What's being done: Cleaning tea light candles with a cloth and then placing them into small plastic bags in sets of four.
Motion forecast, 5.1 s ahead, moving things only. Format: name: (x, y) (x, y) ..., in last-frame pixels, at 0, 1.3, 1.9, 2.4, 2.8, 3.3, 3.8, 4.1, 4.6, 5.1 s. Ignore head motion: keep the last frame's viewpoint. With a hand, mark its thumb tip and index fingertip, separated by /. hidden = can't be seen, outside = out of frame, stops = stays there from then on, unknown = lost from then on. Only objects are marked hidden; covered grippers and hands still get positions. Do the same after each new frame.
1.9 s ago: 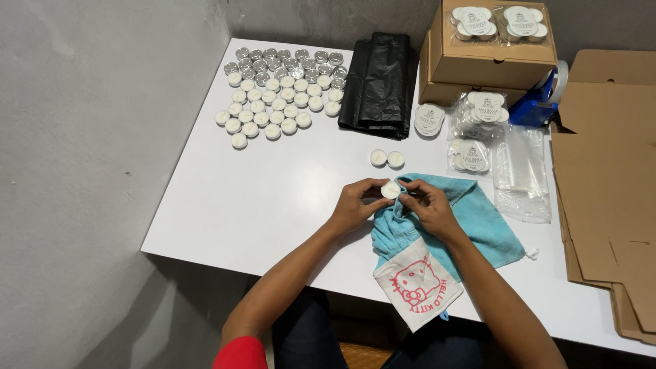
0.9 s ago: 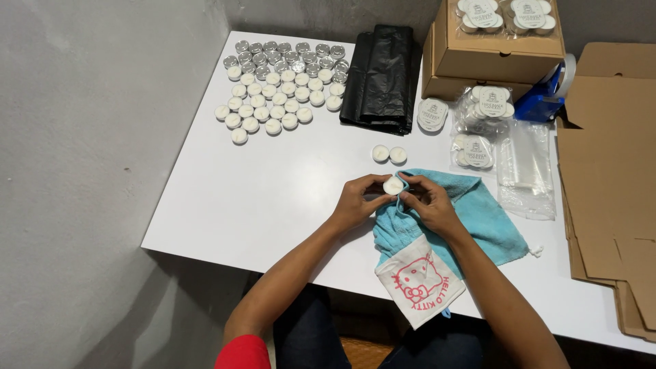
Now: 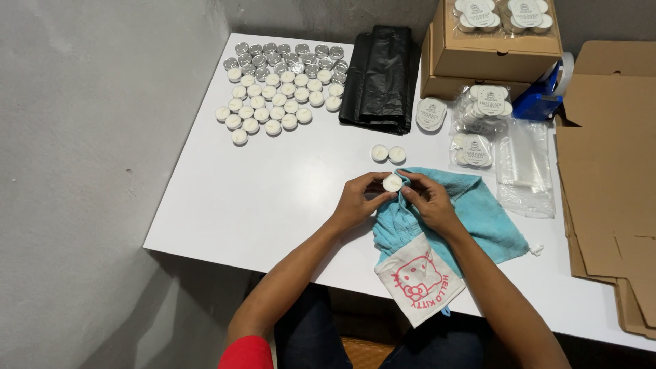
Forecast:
white tea light candle: (392, 182) (394, 180) (394, 183) (394, 182) (394, 184) (392, 177) (393, 178) (393, 180) (393, 181) (376, 165)
left hand: (397, 195)/(391, 174) (395, 191)/(391, 166) (393, 193)/(392, 168) (393, 193)/(392, 167) (392, 192)/(392, 166) (389, 187)/(382, 157) (396, 190)/(393, 168) (395, 191)/(392, 169) (394, 192)/(392, 170) (382, 175)/(373, 156)

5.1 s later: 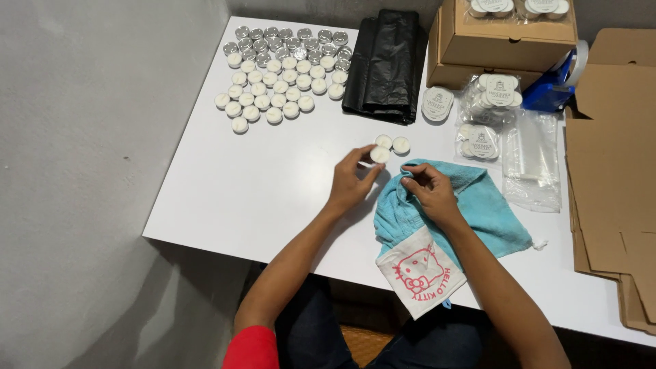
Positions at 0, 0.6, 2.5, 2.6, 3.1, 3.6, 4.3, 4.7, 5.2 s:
white tea light candle: (379, 155) (362, 148) stops
white tea light candle: (240, 124) (240, 124) (240, 124) (240, 124) (240, 124) (238, 122) (402, 162) (395, 167) (394, 171)
left hand: (385, 165)/(376, 145) (365, 160)/(352, 143) outside (358, 307)/(381, 295) (242, 164)/(246, 164) (248, 129)/(231, 123) (408, 174)/(399, 153) (398, 177)/(393, 157) (397, 180)/(392, 159)
right hand: (403, 180)/(404, 169) (402, 181)/(401, 170) (398, 182)/(397, 172) (396, 182)/(395, 172) (398, 180)/(397, 168) (400, 182)/(398, 170) (422, 167)/(421, 156) (406, 172)/(402, 156) (405, 179)/(404, 168)

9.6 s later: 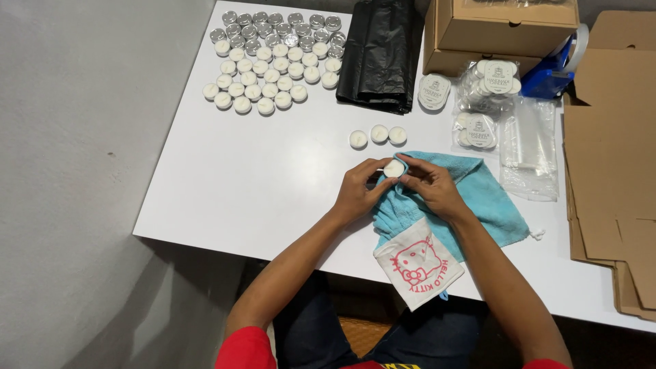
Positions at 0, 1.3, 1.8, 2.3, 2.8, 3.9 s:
white tea light candle: (394, 168) (393, 168) (393, 169) (393, 166) (366, 156) (370, 154)
left hand: (396, 179)/(393, 159) (396, 179)/(392, 159) (396, 179)/(391, 158) (399, 177)/(391, 158) (374, 161)/(358, 153) (379, 162)/(367, 168)
right hand: (403, 179)/(401, 157) (403, 173)/(401, 163) (402, 175)/(400, 159) (406, 170)/(404, 160) (405, 166)/(403, 156) (391, 241)/(402, 191)

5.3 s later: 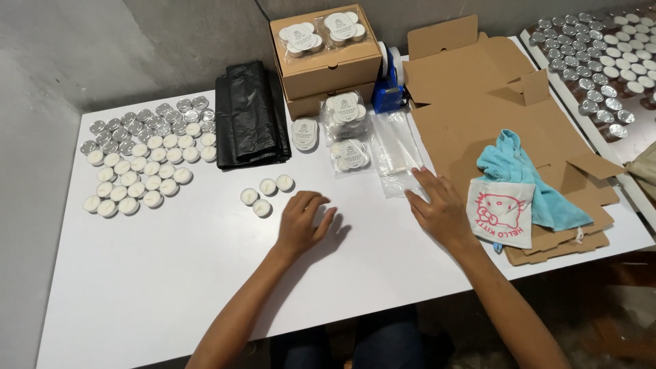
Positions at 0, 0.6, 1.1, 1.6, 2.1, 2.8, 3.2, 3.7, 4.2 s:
small clear plastic bag: hidden hidden (397, 151) (398, 148) (397, 148) (398, 151) (403, 164) (407, 179) (453, 213)
left hand: (334, 208)/(328, 202) (387, 169)/(388, 155) (386, 173)/(387, 155) (389, 177)/(387, 155) (389, 177)/(387, 155) (388, 182)/(387, 158) (387, 184)/(387, 158) stops
right hand: (411, 198)/(408, 196) (403, 171)/(397, 164) (397, 164)/(399, 169) (400, 170)/(399, 170) (399, 175)/(397, 174) (406, 175)/(404, 174) (419, 183)/(419, 182) (422, 184)/(418, 185) (483, 200)/(481, 200)

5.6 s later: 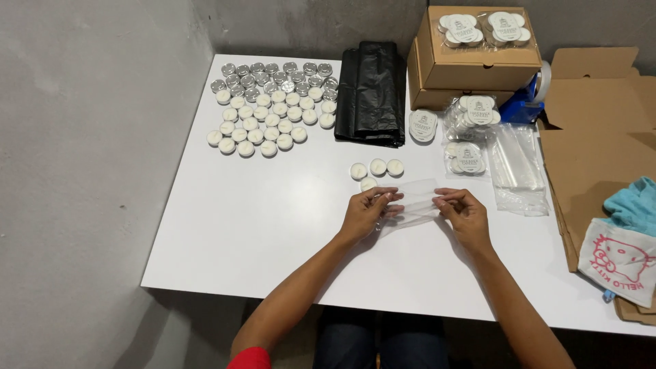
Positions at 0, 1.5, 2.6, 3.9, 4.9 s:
white tea light candle: (368, 184) (368, 184) (368, 184) (368, 184) (419, 160)
white tea light candle: (395, 167) (418, 171) (398, 191) (351, 167) (353, 170)
small clear plastic bag: (407, 203) (392, 192) (395, 200) (372, 180) (376, 183)
left hand: (390, 196)/(398, 190) (373, 179)/(381, 176) (382, 192)/(389, 177) (353, 172)/(359, 161) (345, 169)/(364, 163)
right hand: (437, 201)/(441, 200) (421, 186)/(421, 165) (410, 202)/(406, 177) (427, 172)/(420, 168) (421, 170)/(428, 157)

